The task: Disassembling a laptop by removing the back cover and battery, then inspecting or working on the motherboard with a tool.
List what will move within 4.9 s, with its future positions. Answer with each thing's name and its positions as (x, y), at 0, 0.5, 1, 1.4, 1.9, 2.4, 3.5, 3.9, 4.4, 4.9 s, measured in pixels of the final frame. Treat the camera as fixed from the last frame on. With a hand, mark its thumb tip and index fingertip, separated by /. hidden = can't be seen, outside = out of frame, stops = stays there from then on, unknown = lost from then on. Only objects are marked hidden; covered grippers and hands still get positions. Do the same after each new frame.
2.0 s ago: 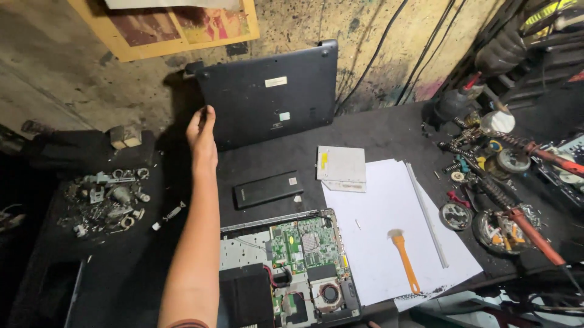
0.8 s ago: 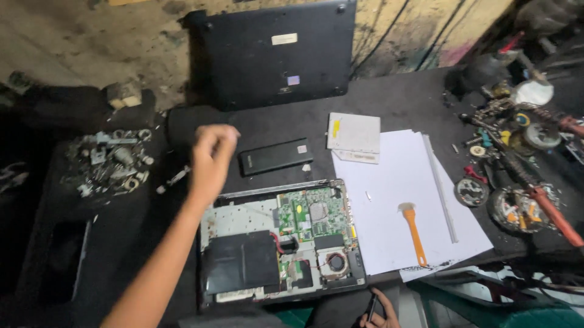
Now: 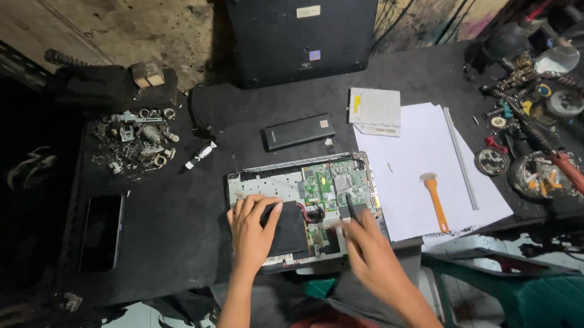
flat black laptop battery with red wires: (276, 229) (276, 229) (276, 229) (276, 229) (276, 229) (278, 229) (273, 229) (280, 150) (303, 126) (302, 127)
black precision screwdriver: (350, 206) (337, 188) (336, 190) (334, 190) (333, 189) (333, 190) (361, 195) stops
left hand: (280, 208)/(281, 203) (278, 206)/(279, 203) (277, 203)/(280, 204) (278, 204)/(280, 203) (277, 203)/(280, 203) (277, 203)/(280, 202) (276, 204)/(281, 205) (274, 125)/(280, 120) (309, 101)/(312, 102) (306, 135)/(309, 129)
right hand: (348, 238)/(331, 230) (318, 207)/(322, 201) (320, 211)/(323, 212) (320, 211)/(322, 212) (320, 211)/(321, 212) (321, 212)/(323, 211) (340, 206)/(335, 198) (344, 205)/(337, 198) (342, 204)/(336, 197) (347, 205)/(338, 195)

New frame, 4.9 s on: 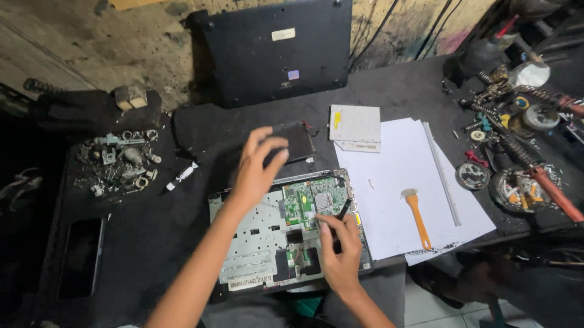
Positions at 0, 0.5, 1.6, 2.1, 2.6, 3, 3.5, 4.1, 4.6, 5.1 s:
black precision screwdriver: (342, 214) (338, 213) (346, 232) (344, 258) (342, 231) (330, 233) (329, 231) (328, 230) (329, 229) (352, 218)
left hand: (283, 155)/(286, 149) (273, 237)/(274, 212) (272, 237)/(270, 211) (272, 236)/(273, 215) (271, 236)/(276, 226) (272, 237)/(274, 226) (272, 237)/(274, 226) (272, 237)/(275, 226) (272, 237)/(275, 226) (273, 238)/(250, 201)
right hand: (324, 226)/(316, 215) (329, 222)/(363, 196) (338, 235)/(338, 233) (340, 261)/(348, 258) (331, 235)/(327, 228) (331, 239)/(329, 226) (329, 237)/(326, 226) (327, 237)/(326, 224) (326, 236)/(325, 224) (343, 150)/(341, 141)

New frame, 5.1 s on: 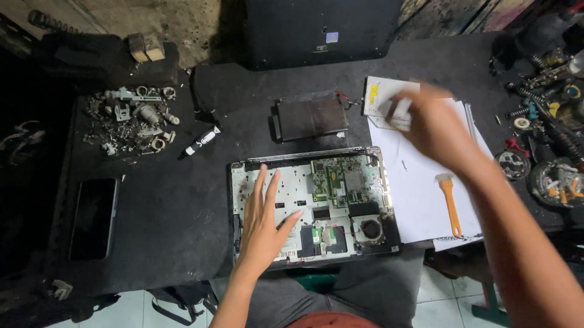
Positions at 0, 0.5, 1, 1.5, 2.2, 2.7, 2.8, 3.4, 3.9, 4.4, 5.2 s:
black precision screwdriver: (387, 198) (420, 187) (432, 230) (446, 226) (415, 208) (406, 200) (406, 199) (406, 199) (401, 198) (414, 205) (408, 203)
left hand: (300, 212)/(279, 172) (301, 211)/(302, 191) (302, 211)/(303, 191) (302, 212)/(304, 191) (326, 215)/(329, 200) (389, 230)/(385, 204) (390, 231)/(386, 204) (389, 232)/(387, 204) (392, 230)/(385, 208) (395, 239)/(392, 219) (393, 244)/(389, 214)
right hand: (388, 124)/(386, 114) (419, 188)/(420, 146) (433, 232)/(452, 198) (441, 225)/(480, 211) (398, 217)/(395, 207) (396, 215)/(388, 206) (396, 215)/(389, 207) (395, 215)/(389, 207) (395, 217)/(388, 208) (398, 223)/(394, 213) (396, 222)/(393, 215)

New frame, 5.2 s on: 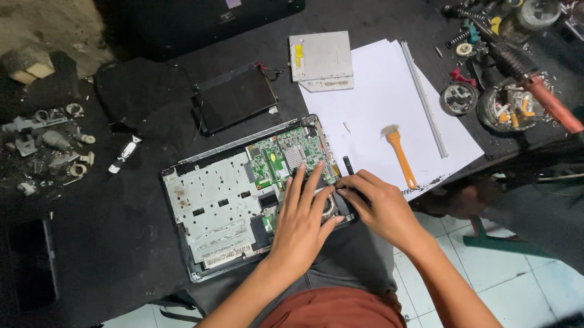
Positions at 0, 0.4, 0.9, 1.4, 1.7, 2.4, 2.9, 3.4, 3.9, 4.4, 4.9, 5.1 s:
black precision screwdriver: (350, 170) (342, 169) (373, 172) (377, 171) (371, 171) (357, 179) (357, 183) (361, 175) (361, 180) (362, 181) (403, 176) (396, 184)
left hand: (343, 216)/(333, 187) (340, 219)/(330, 192) (330, 199)/(326, 193) (329, 201)/(325, 197) (289, 215)/(293, 204) (254, 218)/(255, 192) (255, 218)/(254, 194) (253, 218)/(254, 195) (253, 218)/(254, 196) (249, 216)/(254, 197) (315, 214)/(320, 201) (332, 207)/(337, 204)
right hand: (342, 193)/(339, 187) (345, 192)/(336, 185) (370, 186)/(379, 143) (365, 178)/(404, 149) (358, 180)/(387, 161) (355, 185)/(368, 171) (353, 189)/(375, 176) (352, 185)/(378, 166) (357, 186)/(383, 167) (353, 189)/(380, 170) (386, 184)/(450, 158) (379, 191)/(444, 161)

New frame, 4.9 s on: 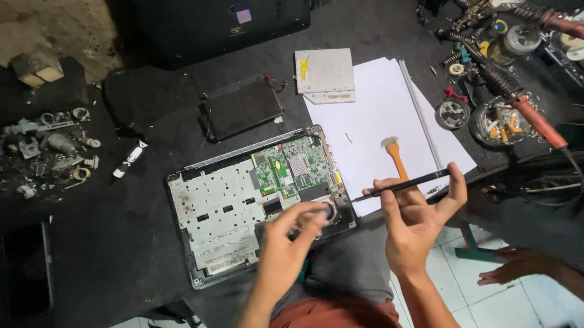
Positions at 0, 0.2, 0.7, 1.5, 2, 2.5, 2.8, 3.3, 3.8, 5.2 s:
black precision screwdriver: (405, 184) (400, 191) (414, 206) (338, 230) (239, 261) (236, 261) (223, 279) (219, 279) (220, 279) (229, 270)
left hand: (320, 219)/(326, 208) (338, 212)/(342, 210) (241, 116)/(242, 114) (242, 230)/(241, 200) (242, 230)/(240, 201) stops
right hand: (389, 191)/(449, 167) (383, 197)/(443, 169) (397, 217)/(444, 192) (331, 237)/(357, 222) (250, 265)/(248, 248) (247, 264)/(241, 251) (236, 279)/(218, 283) (239, 276)/(215, 285) (232, 280)/(216, 281) (239, 278)/(229, 265)

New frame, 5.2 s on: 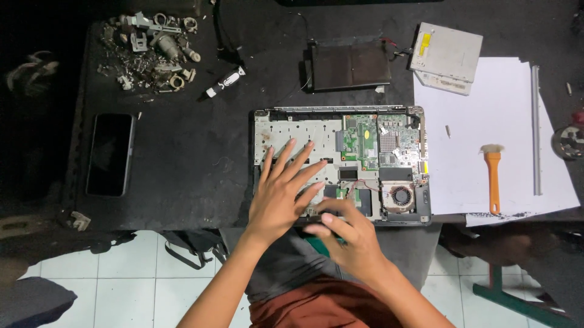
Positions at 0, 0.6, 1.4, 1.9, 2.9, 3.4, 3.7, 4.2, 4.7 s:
black precision screwdriver: (316, 217) (409, 192) (505, 202) (526, 223) (480, 171) stops
small black laptop speaker: (422, 200) (422, 200) (422, 200) (422, 200) (424, 198) (424, 200) (425, 198) (432, 198) (512, 94)
small black laptop speaker: hidden hidden hidden hidden (257, 186) (256, 183) (272, 189) (367, 210) (467, 117)
left hand: (322, 187)/(328, 160) (305, 181)/(308, 177) (359, 104)/(363, 100) (351, 59)/(353, 52) (263, 186)/(243, 196) (258, 187)/(243, 200) (277, 192)/(267, 185) (380, 211)/(365, 211) (354, 179)/(352, 176)
right hand: (311, 229)/(325, 211) (385, 200)/(448, 175) (459, 210)/(530, 199) (483, 227)/(554, 221) (420, 208)/(438, 204) (419, 209)/(432, 208) (421, 209)/(442, 192) (411, 223)/(419, 219) (506, 106)/(515, 100)

